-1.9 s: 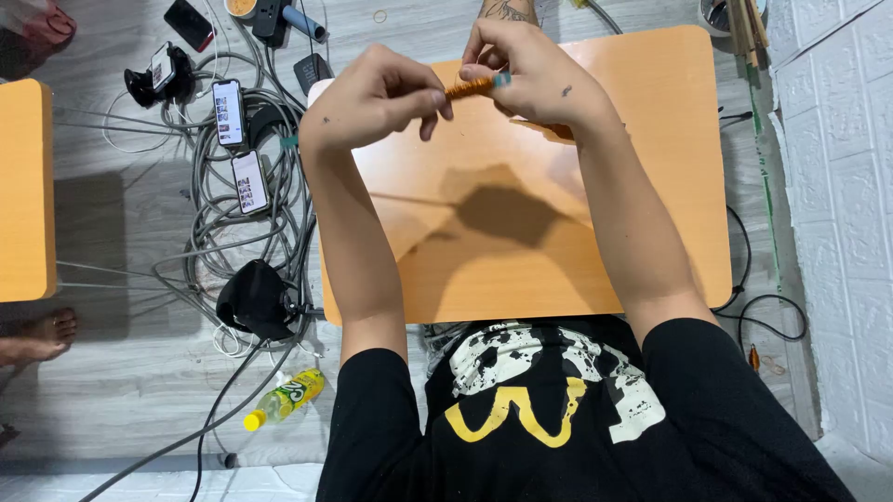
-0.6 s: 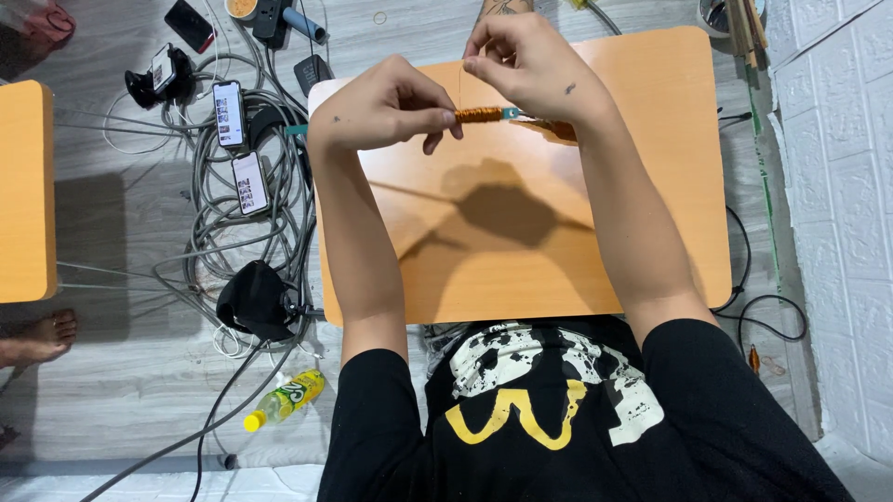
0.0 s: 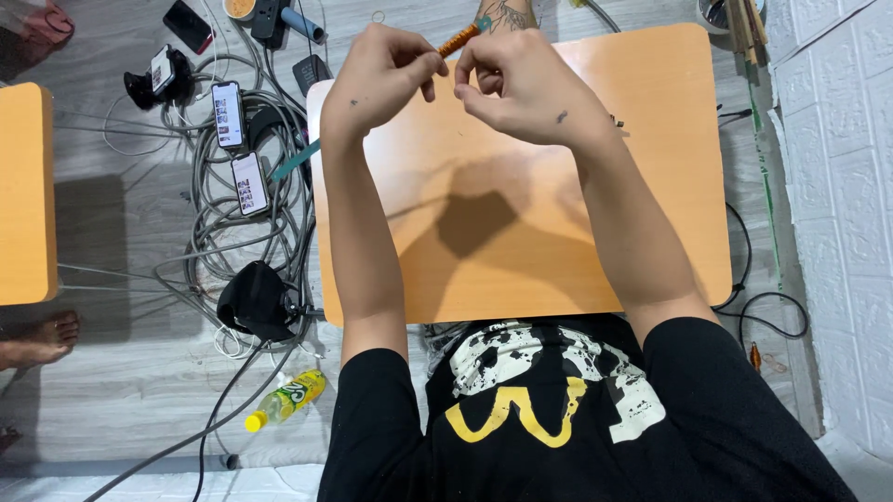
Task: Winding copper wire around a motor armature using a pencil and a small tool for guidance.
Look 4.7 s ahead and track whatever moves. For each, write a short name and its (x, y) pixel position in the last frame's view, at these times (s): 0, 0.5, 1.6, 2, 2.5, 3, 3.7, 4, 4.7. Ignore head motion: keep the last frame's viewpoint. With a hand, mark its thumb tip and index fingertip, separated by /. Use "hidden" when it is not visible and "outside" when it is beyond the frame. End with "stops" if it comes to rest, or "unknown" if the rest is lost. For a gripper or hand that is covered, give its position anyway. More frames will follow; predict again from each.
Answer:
teal hacksaw blade wound with copper wire: (446, 49) (425, 53) (443, 55) (468, 105) (444, 50) (447, 69) (456, 116) (435, 67) (463, 130)
left hand: (432, 63)/(441, 84) (413, 66)/(423, 85) (429, 70)/(439, 91) (450, 111)/(456, 132) (433, 62)/(433, 64) (439, 79)/(442, 90) (445, 119)/(445, 137) (420, 76)/(424, 94) (452, 133)/(449, 150)
right hand: (466, 88)/(466, 93) (462, 82)/(462, 86) (474, 65)/(470, 75) (480, 58)/(485, 72) (473, 81)/(468, 90) (475, 77)/(470, 86) (473, 64)/(471, 78) (470, 104)/(466, 113) (479, 78)/(483, 88)

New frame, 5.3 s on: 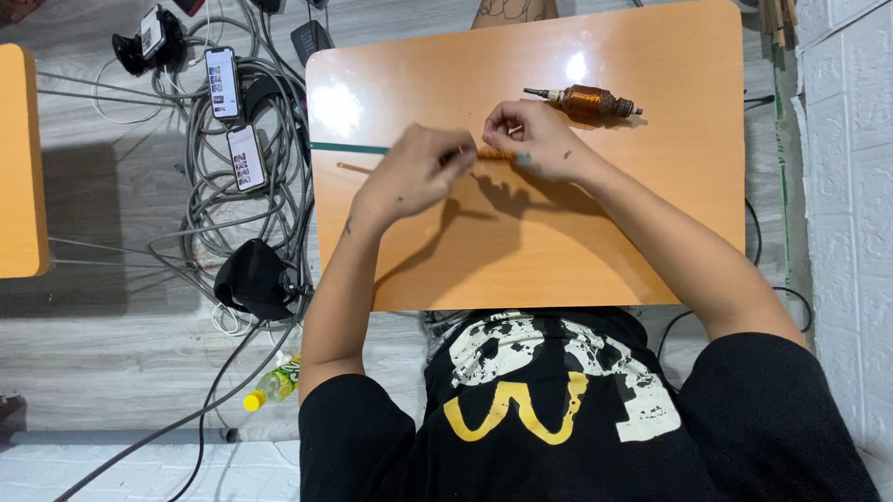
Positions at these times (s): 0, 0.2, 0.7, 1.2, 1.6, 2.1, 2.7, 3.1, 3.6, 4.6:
teal hacksaw blade wound with copper wire: (483, 153) (484, 171) (492, 171) (490, 94) (512, 149) (506, 123) (496, 106) (519, 166) (496, 111) (524, 112)
copper-wound motor armature: (587, 102) (587, 102) (587, 102) (587, 102) (587, 102) (587, 102) (587, 102) (587, 102) (587, 102) (576, 120)
left hand: (470, 155)/(474, 164) (468, 168)/(469, 178) (481, 168)/(477, 181) (477, 99)/(475, 110) (499, 149)/(492, 155) (496, 127)/(494, 132) (485, 110)/(481, 119) (509, 156)/(493, 165) (482, 111)/(481, 123) (530, 117)/(521, 110)
right hand: (488, 137)/(486, 139) (496, 134)/(494, 139) (500, 131)/(498, 131) (510, 132)/(505, 136) (525, 110)/(528, 118) (516, 131)/(511, 130) (516, 136)/(518, 136) (525, 117)/(524, 119) (518, 134)/(518, 135) (561, 127)/(545, 92)

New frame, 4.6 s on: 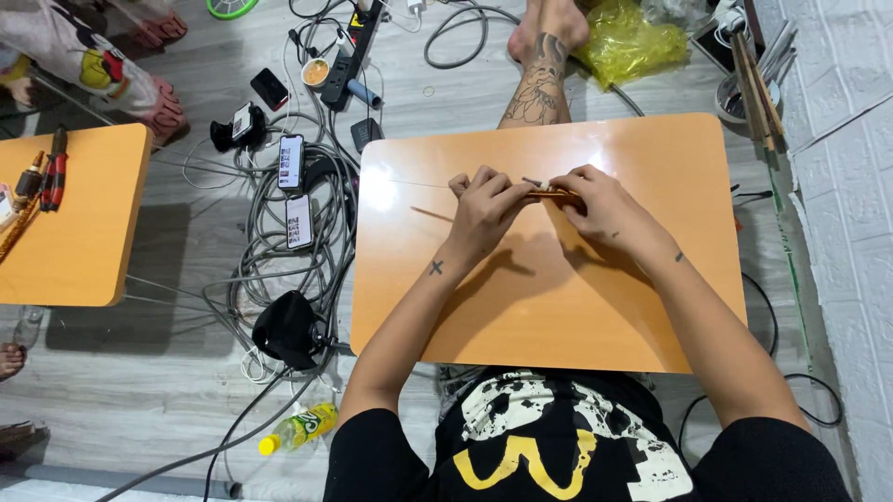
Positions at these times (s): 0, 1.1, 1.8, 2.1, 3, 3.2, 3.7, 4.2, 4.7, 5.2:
teal hacksaw blade wound with copper wire: (533, 194) (506, 155) (521, 195) (512, 185) (486, 95) (492, 107) (506, 168) (473, 128) (501, 185) (478, 156)
left hand: (538, 197)/(531, 192) (509, 164)/(507, 161) (515, 194)/(517, 187) (507, 187)/(511, 173) (499, 98)/(474, 116) (496, 114)/(496, 115) (486, 168)/(494, 186) (458, 133)/(462, 148) (485, 183)/(487, 200) (460, 158)/(456, 180)
right hand: (568, 208)/(554, 180) (581, 203)/(565, 174) (556, 231)/(550, 177) (559, 205)/(561, 178) (510, 105)/(502, 103) (514, 108)/(514, 114) (521, 128)/(513, 137) (503, 163)/(503, 166) (507, 152)/(512, 159) (509, 162)/(498, 159)

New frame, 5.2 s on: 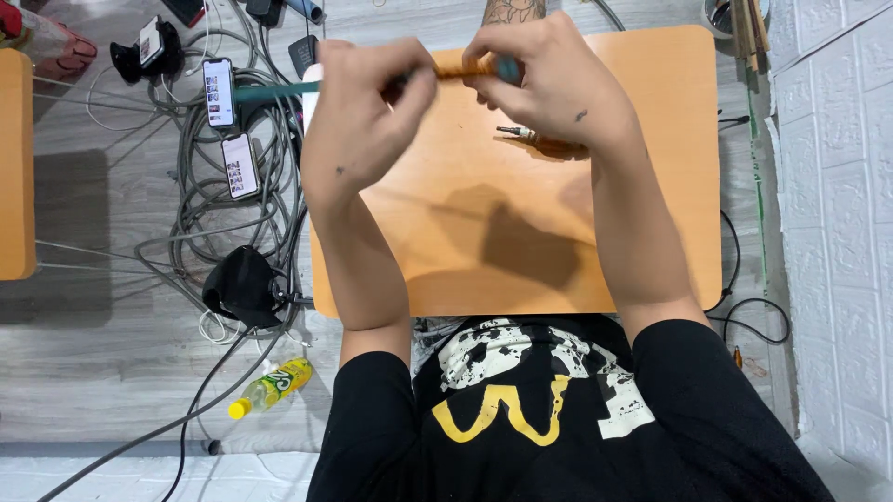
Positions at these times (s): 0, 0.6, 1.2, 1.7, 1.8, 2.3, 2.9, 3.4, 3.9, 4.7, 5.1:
teal hacksaw blade wound with copper wire: (444, 71) (426, 33) (432, 26) (449, 50) (452, 59) (439, 74) (431, 40) (447, 11) (470, 43) (467, 38) (454, 27)
left hand: (421, 73)/(417, 105) (408, 44)/(419, 58) (428, 35)/(425, 53) (437, 61)/(430, 79) (444, 69)/(437, 84) (430, 81)/(425, 103) (420, 52)/(409, 73) (445, 25)/(449, 37) (450, 49)/(460, 64) (446, 47)/(466, 50) (456, 45)/(459, 29)
right hand: (482, 81)/(469, 76) (475, 69)/(475, 78) (466, 64)/(463, 75) outside outside (666, 4)/outside outside (472, 48)/(469, 44) (470, 45)/(481, 42) (478, 48)/(465, 20) (476, 42)/(486, 44)

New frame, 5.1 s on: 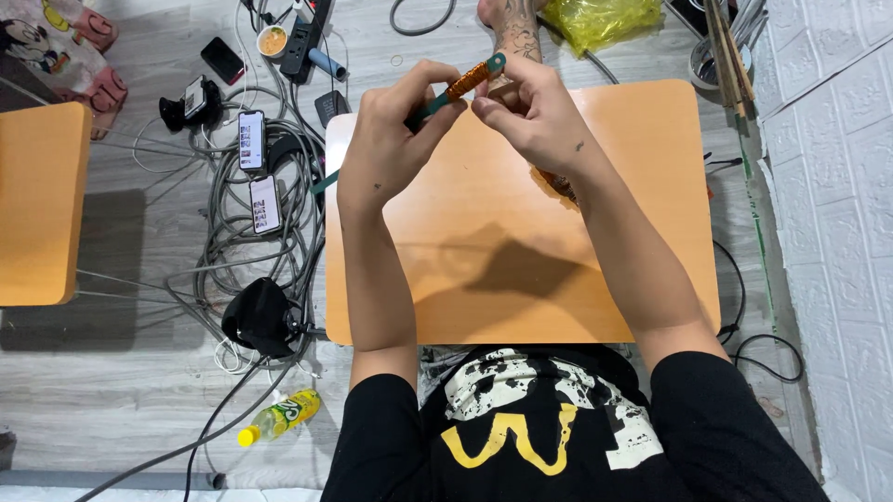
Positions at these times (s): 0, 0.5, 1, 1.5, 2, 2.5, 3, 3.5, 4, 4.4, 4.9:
teal hacksaw blade wound with copper wire: (456, 89) (459, 80) (487, 142) (481, 148) (460, 89) (483, 161) (461, 98) (469, 170) (461, 116) (500, 195) (480, 136)
left hand: (458, 103)/(460, 91) (456, 92)/(473, 64) (480, 145)/(469, 163) (468, 151)/(465, 173) (457, 96)/(446, 116) (477, 165)/(476, 187) (450, 110)/(462, 130) (457, 177)/(454, 198) (452, 127)/(460, 126) (489, 194)/(483, 211) (471, 142)/(471, 161)
right hand: (475, 100)/(484, 102) (481, 103)/(487, 99) (478, 120)/(486, 122) (487, 132)/(495, 136) (478, 134)/(475, 136) (483, 134)/(484, 141) (485, 131)/(487, 136) (469, 127)/(476, 132) (481, 172)/(481, 170) (493, 150)/(493, 150) (488, 174)/(486, 178)

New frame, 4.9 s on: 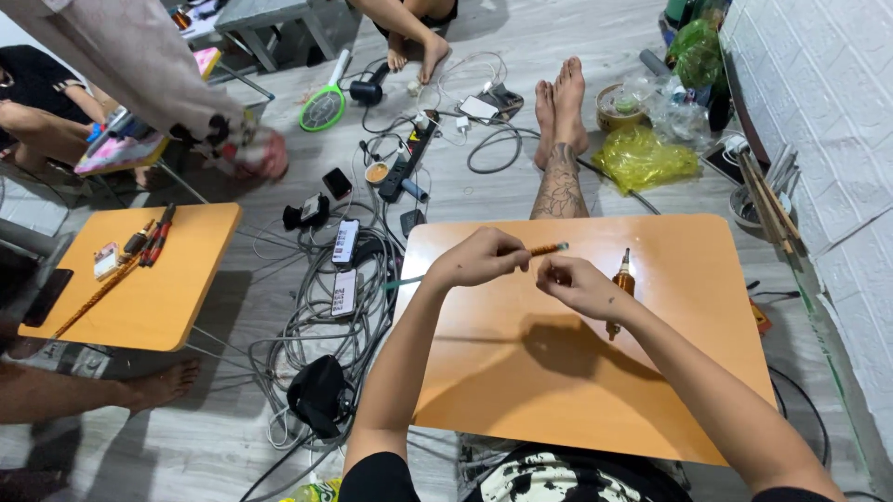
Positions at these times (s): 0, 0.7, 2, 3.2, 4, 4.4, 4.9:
teal hacksaw blade wound with copper wire: (534, 251) (528, 254) (517, 264) (535, 295) (540, 323) (535, 281) (536, 276)
left hand: (527, 255)/(526, 270) (518, 256)/(522, 273) (507, 266)/(514, 281) (524, 296)/(532, 309) (532, 317)/(519, 334) (527, 283)/(517, 303) (525, 277)/(525, 299)
right hand: (540, 282)/(538, 285) (546, 292)/(539, 291) (535, 305)/(532, 311) (556, 295)/(544, 289) (552, 284)/(552, 283) (546, 307)/(543, 309) (541, 319)/(541, 318)

